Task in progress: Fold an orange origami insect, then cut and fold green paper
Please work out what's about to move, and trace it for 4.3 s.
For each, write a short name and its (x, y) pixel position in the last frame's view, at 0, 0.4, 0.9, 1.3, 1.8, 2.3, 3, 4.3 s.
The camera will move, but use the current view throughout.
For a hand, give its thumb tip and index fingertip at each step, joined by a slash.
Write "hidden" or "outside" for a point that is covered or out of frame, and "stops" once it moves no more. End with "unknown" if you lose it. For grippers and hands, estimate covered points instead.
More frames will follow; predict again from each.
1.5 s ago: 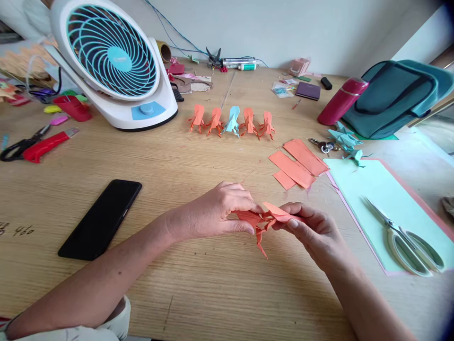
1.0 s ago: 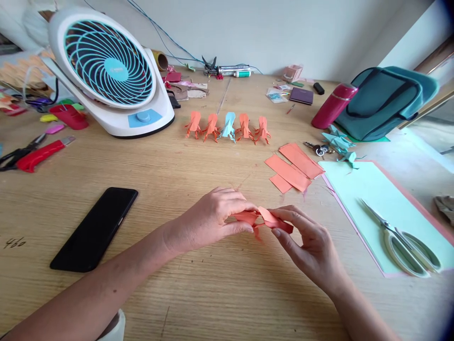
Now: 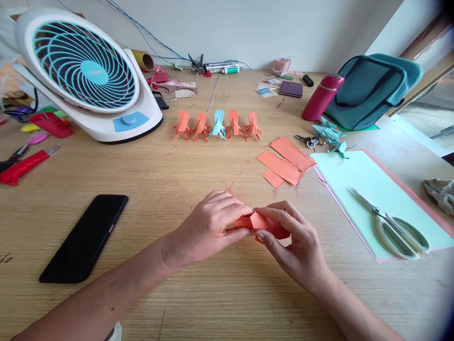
left hand: (252, 229)/(253, 220) (254, 229)/(258, 216) (254, 227)/(259, 212) (255, 228)/(260, 212) (252, 226)/(259, 212) (252, 226)/(256, 212) (250, 230)/(257, 213) (250, 238)/(257, 221)
right hand: (259, 232)/(254, 214) (264, 228)/(257, 213) (264, 227)/(257, 211) (266, 224)/(262, 213) (267, 226)/(256, 214) (267, 227)/(255, 216) (262, 229)/(260, 215) (257, 237)/(254, 221)

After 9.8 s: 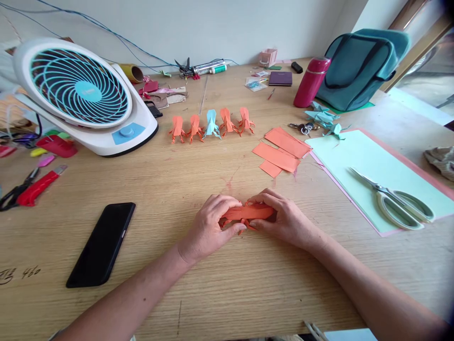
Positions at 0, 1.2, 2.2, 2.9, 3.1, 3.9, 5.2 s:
orange origami insect: (247, 212) (244, 217) (243, 223) (243, 224) (243, 224) (245, 213) (245, 215)
left hand: (243, 224)/(244, 208) (234, 223)/(237, 217) (240, 227)/(243, 220) (241, 226)/(242, 223) (240, 225)/(243, 222) (220, 210)/(231, 212) (232, 238)/(230, 240)
right hand: (251, 221)/(247, 205) (252, 222)/(245, 211) (250, 223)/(240, 217) (249, 224)/(244, 222) (249, 224)/(245, 223) (268, 202)/(263, 182) (255, 241)/(258, 249)

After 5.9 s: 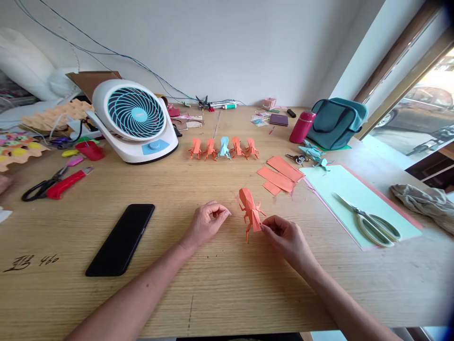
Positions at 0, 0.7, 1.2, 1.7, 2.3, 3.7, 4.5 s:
orange origami insect: (250, 210) (202, 170) (199, 168) (198, 169) (199, 171) (212, 180) (212, 180)
left hand: (229, 212)/(229, 219) (187, 186)/(192, 187) (185, 188)/(187, 182) (197, 180)/(194, 176) (199, 181)/(193, 177) (208, 184)/(209, 177) (207, 184)/(208, 178)
right hand: (261, 226)/(262, 233) (207, 179)/(210, 185) (200, 179)/(205, 180) (203, 170)/(207, 169) (204, 174)/(204, 176) (216, 180)/(213, 176) (215, 183)/(209, 177)

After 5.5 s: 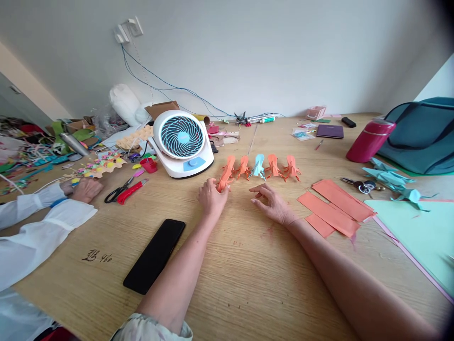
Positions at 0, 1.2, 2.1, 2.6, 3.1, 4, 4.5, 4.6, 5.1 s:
orange origami insect: (225, 178) (219, 183) (221, 181) (220, 179) (219, 176) (231, 188) (225, 195) (226, 194) (254, 205)
left hand: (228, 187)/(217, 182) (219, 193)/(215, 186) (219, 190)/(215, 184) (221, 187)/(215, 181) (222, 178)/(216, 177) (232, 194)/(227, 186) (223, 202)/(221, 200) (222, 202)/(222, 199) (247, 206)/(248, 205)
right hand: (252, 200)/(249, 193) (254, 201)/(251, 197) (254, 201)/(251, 197) (255, 201)/(251, 198) (254, 201)/(250, 198) (255, 199)/(251, 194) (235, 191)/(224, 184) (233, 192)/(227, 189) (267, 204)/(255, 198)

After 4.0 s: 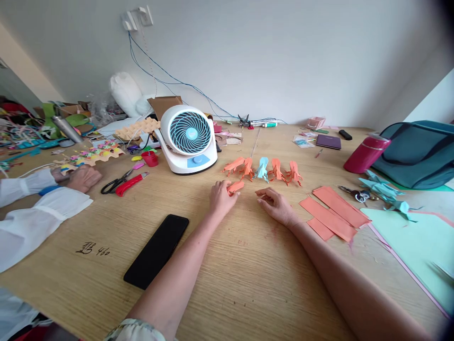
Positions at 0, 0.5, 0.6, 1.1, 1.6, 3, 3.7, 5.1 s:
orange origami insect: (236, 188) (229, 194) (230, 193) (261, 205) (272, 206) (264, 206) (268, 203) (275, 208)
left hand: (236, 193)/(231, 185) (226, 201)/(224, 198) (226, 201)/(226, 198) (255, 206)/(256, 205) (262, 203)/(260, 205) (260, 194)/(257, 198) (264, 204)/(262, 208) (275, 214)/(279, 214)
right hand: (259, 199)/(256, 195) (238, 191)/(228, 183) (237, 192)/(231, 188) (274, 205)/(262, 199) (270, 211)/(269, 204) (269, 206)/(270, 208) (272, 203)/(273, 206) (279, 212)/(281, 212)

